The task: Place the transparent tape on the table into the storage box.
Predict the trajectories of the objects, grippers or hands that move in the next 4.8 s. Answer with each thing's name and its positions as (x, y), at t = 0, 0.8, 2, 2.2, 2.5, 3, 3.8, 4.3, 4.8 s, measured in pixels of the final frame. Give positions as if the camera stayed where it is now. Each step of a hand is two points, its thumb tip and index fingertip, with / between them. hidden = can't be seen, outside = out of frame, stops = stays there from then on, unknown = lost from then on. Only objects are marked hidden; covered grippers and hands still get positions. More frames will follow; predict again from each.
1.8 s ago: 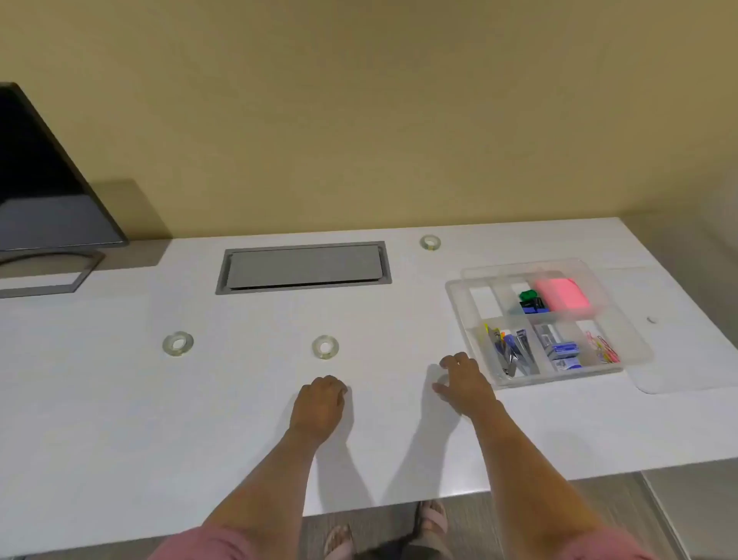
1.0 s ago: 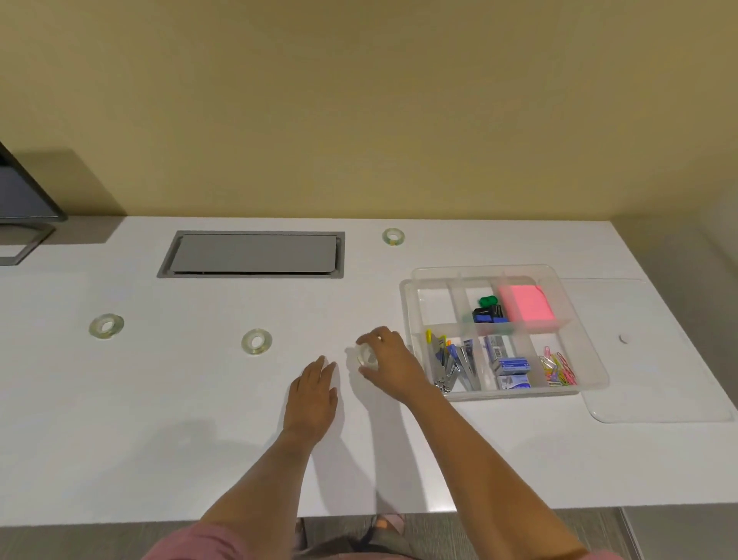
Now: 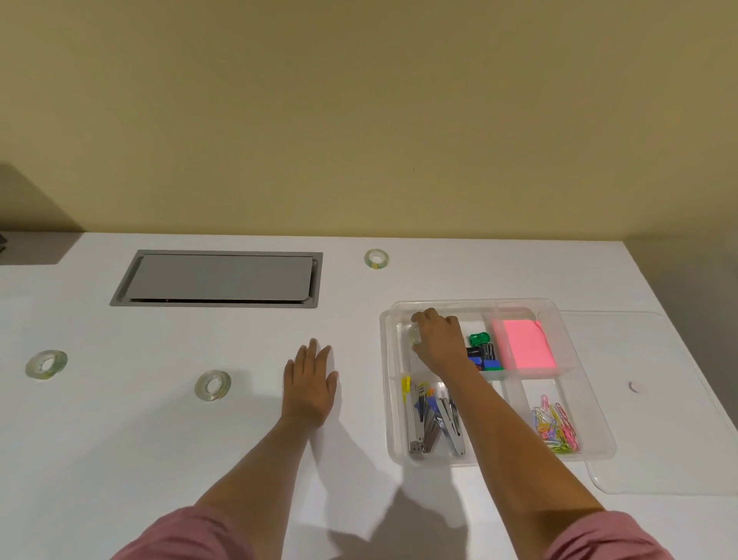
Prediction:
transparent tape roll: (376, 259) (376, 259) (376, 259) (376, 259) (375, 258) (380, 258) (429, 324) (423, 336) (422, 336)
left hand: (332, 367)/(324, 344) (336, 363)/(324, 354) (343, 341)/(333, 317) (344, 334)/(336, 306) (346, 327)/(337, 300) (346, 326)/(337, 301) (344, 356)/(334, 333) stops
right hand: (416, 338)/(415, 316) (422, 336)/(426, 329) (404, 264)/(405, 256) (387, 264)/(391, 253) (372, 264)/(383, 253) (379, 262)/(388, 259) (428, 335)/(428, 308) (437, 341)/(423, 320) (432, 340)/(422, 319)

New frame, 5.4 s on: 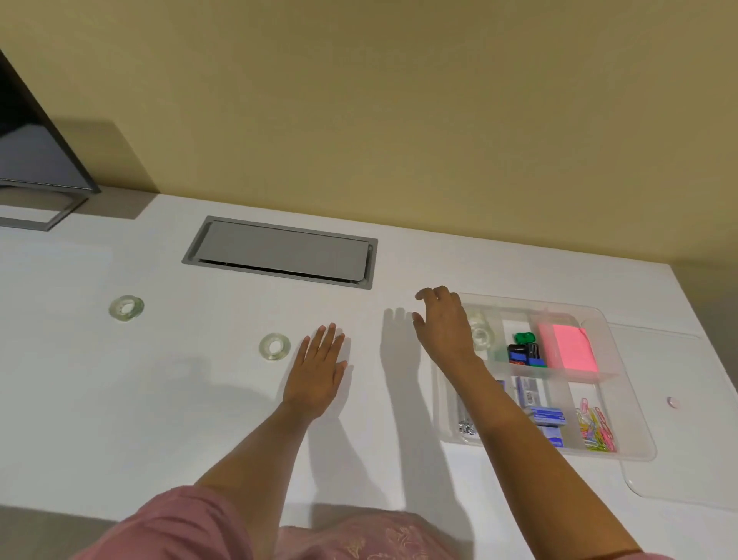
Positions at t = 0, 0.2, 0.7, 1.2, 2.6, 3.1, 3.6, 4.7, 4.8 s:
transparent tape roll: (274, 346) (274, 346) (274, 346) (269, 344) (488, 330) (473, 323) (460, 319) stops
left hand: (342, 357)/(338, 327) (286, 349)/(285, 319) (214, 348)/(215, 319) (203, 342)/(206, 315) (346, 366)/(339, 336) (355, 363)/(344, 334) (354, 361)/(345, 333) (247, 369)/(247, 340) (219, 368)/(218, 339)
right hand: (419, 310)/(420, 294) (363, 316)/(366, 299) (266, 339)/(282, 314) (255, 343)/(266, 322) (485, 343)/(489, 320) (472, 333)/(478, 310) (460, 330)/(465, 309) (325, 306)/(329, 293) (294, 303)/(299, 290)

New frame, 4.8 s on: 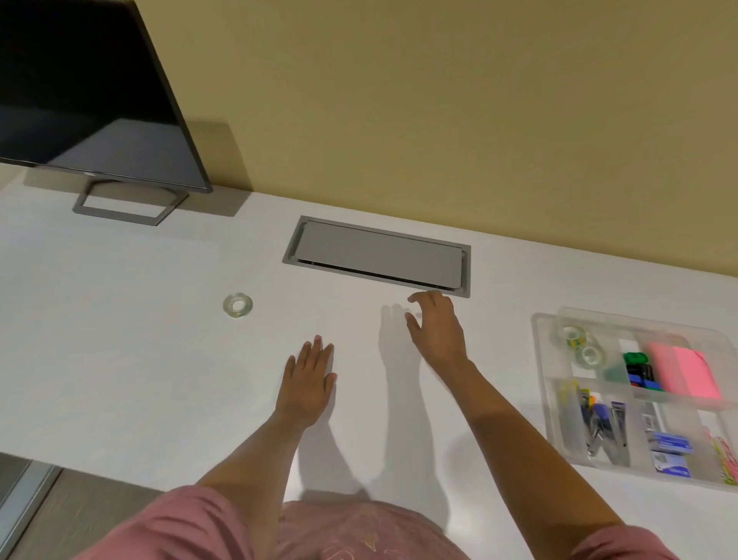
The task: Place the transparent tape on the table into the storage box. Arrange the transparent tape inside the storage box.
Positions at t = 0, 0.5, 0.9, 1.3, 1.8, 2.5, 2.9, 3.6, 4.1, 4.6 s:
transparent tape roll: (238, 305) (238, 305) (238, 305) (232, 307) (277, 290) (497, 308) (598, 348) (595, 371) (595, 371) hidden
left hand: (330, 370)/(326, 340) (247, 343)/(230, 318) (221, 329)/(213, 307) (220, 323)/(215, 301) (238, 330)/(228, 306) (396, 378)/(388, 348) (466, 382)/(455, 351) (487, 378)/(477, 352) (573, 344)/(568, 339) (601, 364)/(572, 340)
right hand: (411, 311)/(412, 298) (299, 301)/(301, 287) (247, 312)/(241, 285) (233, 315)/(225, 294) (278, 297)/(271, 276) (500, 323)/(500, 292) (594, 360)/(592, 331) (608, 349)/(604, 338) (627, 353)/(623, 344) (616, 343)/(606, 332)

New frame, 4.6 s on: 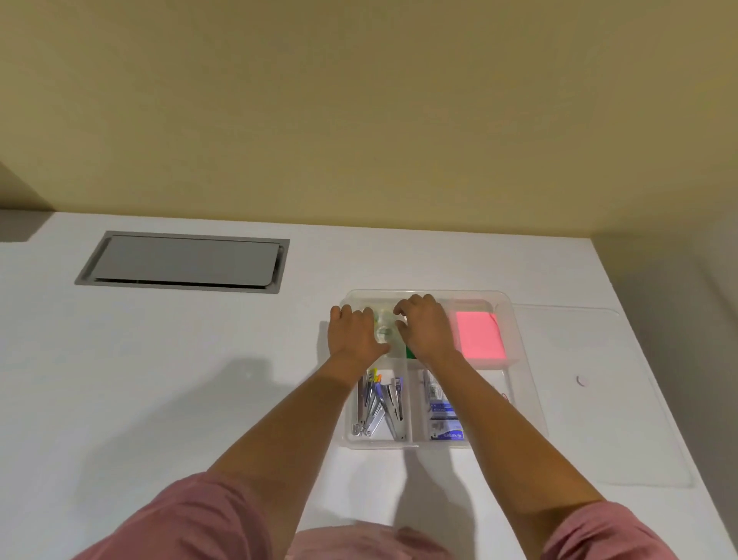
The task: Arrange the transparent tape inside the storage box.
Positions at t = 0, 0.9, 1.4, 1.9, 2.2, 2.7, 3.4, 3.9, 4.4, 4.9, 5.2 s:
left hand: (389, 341)/(367, 322) (375, 338)/(364, 329) (353, 323)/(359, 321) (367, 322)/(354, 325) (366, 320)/(355, 325) (367, 323)/(359, 321) (375, 327)/(365, 310) (365, 328)/(363, 325) (359, 335)/(359, 335) (359, 328)/(360, 328) (358, 329)/(363, 322)
right hand: (401, 318)/(398, 309) (394, 315)/(385, 311) (406, 313)/(391, 311) (393, 319)/(392, 320) (389, 322)/(391, 324) (391, 317)/(392, 311) (380, 327)/(380, 306) (389, 327)/(381, 325) (386, 332)/(374, 330) (410, 328)/(403, 317) (421, 337)/(417, 325)

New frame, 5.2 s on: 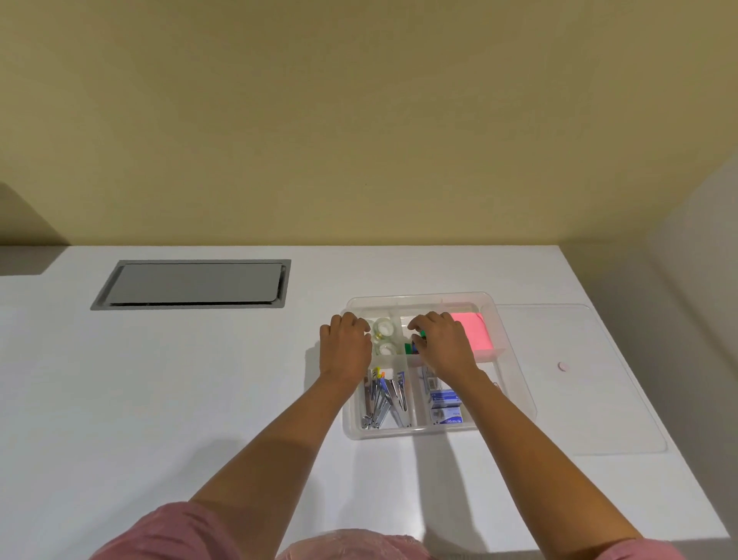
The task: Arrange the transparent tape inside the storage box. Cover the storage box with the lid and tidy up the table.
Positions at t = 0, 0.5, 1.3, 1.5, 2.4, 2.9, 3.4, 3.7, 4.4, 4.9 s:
clear plastic lid with orange sticker: (564, 369) (564, 369) (564, 370) (563, 369) (588, 262) (488, 291) (445, 327) (437, 351) (431, 363) (426, 357)
left hand: (362, 328)/(365, 323) (453, 326)/(454, 318) (552, 360)/(507, 345) (555, 349)/(510, 341) (484, 216)/(498, 229) (402, 257)/(393, 239) (361, 269)/(368, 260) (343, 258)/(353, 256) (349, 300)/(351, 303) (347, 298)/(346, 300)
right hand: (418, 333)/(413, 323) (510, 339)/(503, 328) (624, 369)/(622, 364) (615, 361)/(616, 358) (602, 308)/(571, 301) (556, 275)/(566, 252) (540, 272)/(533, 258) (522, 270)/(512, 269) (501, 298)/(494, 298) (491, 296)/(484, 295)

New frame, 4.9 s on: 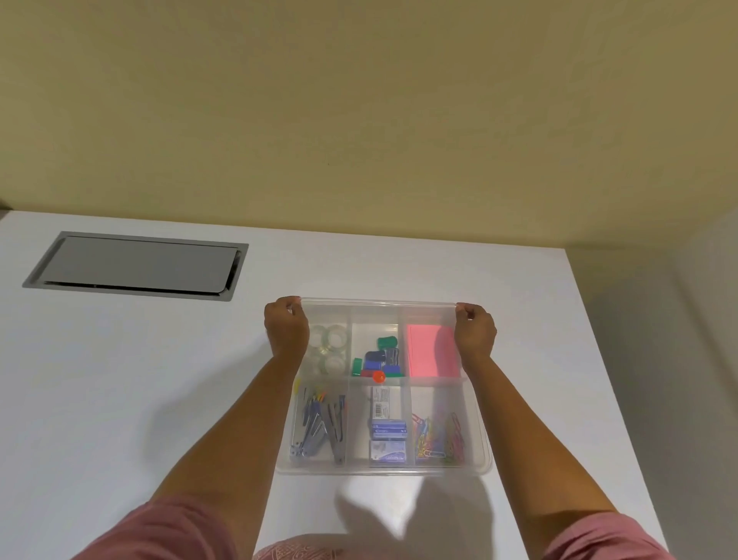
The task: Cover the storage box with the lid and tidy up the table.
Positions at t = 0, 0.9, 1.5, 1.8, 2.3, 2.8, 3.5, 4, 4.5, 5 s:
left hand: (293, 301)/(296, 301) (292, 305)/(298, 302) (293, 305)/(297, 302) (286, 314)/(288, 308) (277, 373)/(282, 362) (269, 434)/(276, 428) (273, 445)/(276, 439) (317, 410)/(299, 378) (339, 358)/(322, 326) (353, 333)/(337, 303)
right hand: (466, 310)/(460, 307) (464, 306)/(458, 310) (464, 308)/(457, 310) (462, 311)/(465, 312) (473, 384)/(471, 382) (476, 438)/(473, 433) (477, 450)/(478, 446) (447, 412)/(457, 378) (415, 356)/(429, 324) (406, 333)/(415, 298)

